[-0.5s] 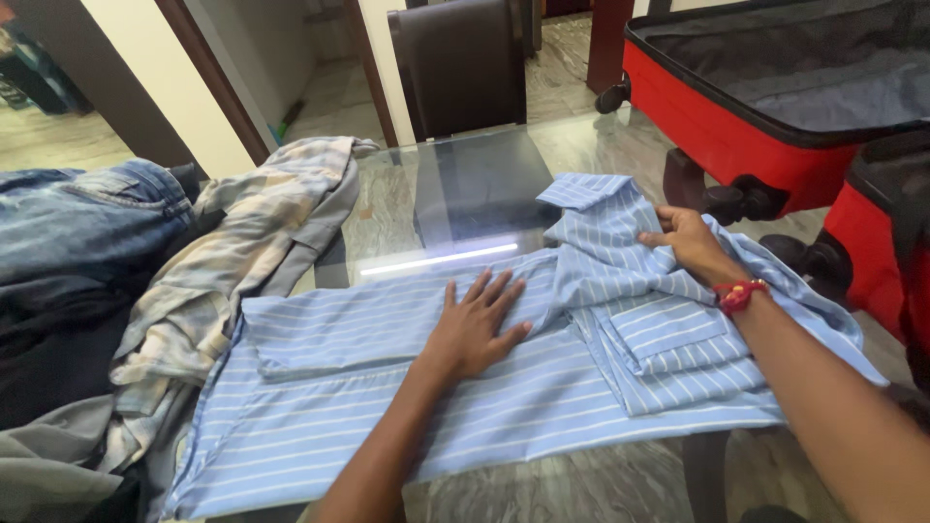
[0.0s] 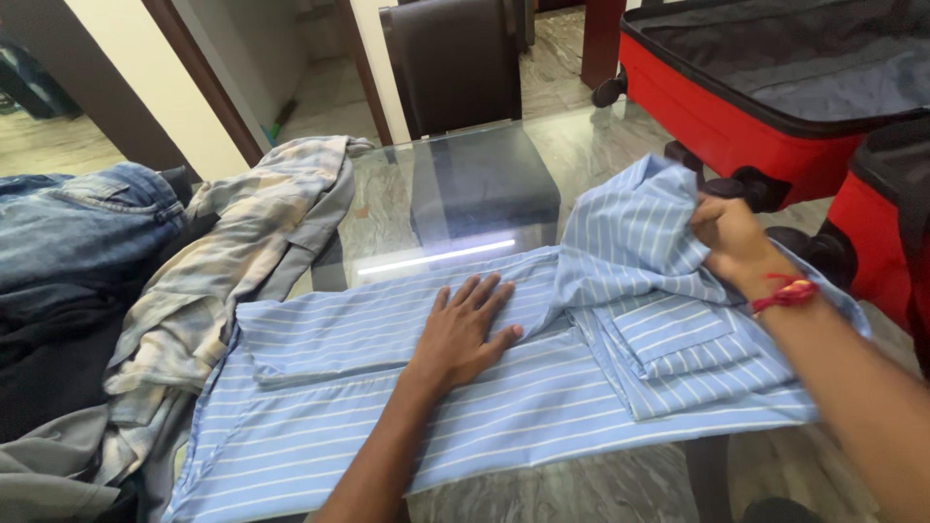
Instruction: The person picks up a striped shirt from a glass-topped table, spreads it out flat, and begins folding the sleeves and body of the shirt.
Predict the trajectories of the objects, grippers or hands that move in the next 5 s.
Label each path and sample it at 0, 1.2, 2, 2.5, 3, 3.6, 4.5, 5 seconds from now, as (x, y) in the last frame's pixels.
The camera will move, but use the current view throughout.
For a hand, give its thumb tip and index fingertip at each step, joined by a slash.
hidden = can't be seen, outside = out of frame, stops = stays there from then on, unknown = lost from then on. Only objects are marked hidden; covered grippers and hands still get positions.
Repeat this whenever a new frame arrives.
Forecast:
light blue striped shirt: (530, 353) (528, 350) (540, 358) (548, 347) (548, 344) (557, 346) (529, 351) (538, 348)
left hand: (518, 330)/(507, 284) (520, 328)/(504, 279) (524, 317)/(515, 289) (597, 346)/(579, 290) (585, 357)/(582, 303) (586, 340)/(575, 292) (436, 326)/(419, 291) (343, 327)/(298, 307)
right hand: (696, 217)/(671, 201) (721, 371)/(694, 352) (740, 444)/(710, 425) (788, 376)/(819, 367) (800, 383)/(794, 351) (722, 345)/(743, 303) (728, 300)/(745, 265) (600, 296)/(620, 250)

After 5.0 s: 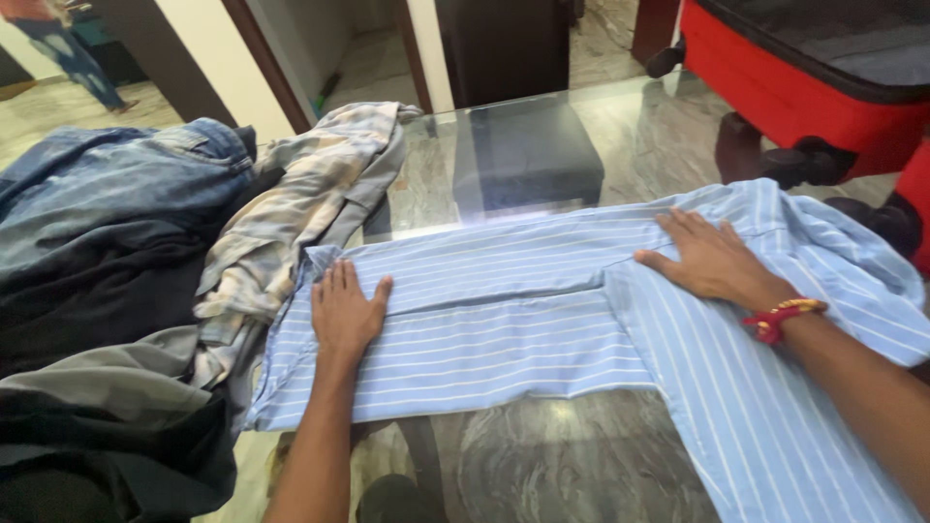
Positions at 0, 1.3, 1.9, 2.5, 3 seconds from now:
left hand: (388, 278)/(345, 257) (291, 261)/(284, 271) (421, 276)/(397, 247) (403, 274)/(367, 249) (605, 279)/(578, 235)
right hand: (640, 257)/(662, 214) (650, 268)/(671, 222) (651, 269)/(674, 219) (653, 255)/(692, 205) (670, 243)/(707, 200)

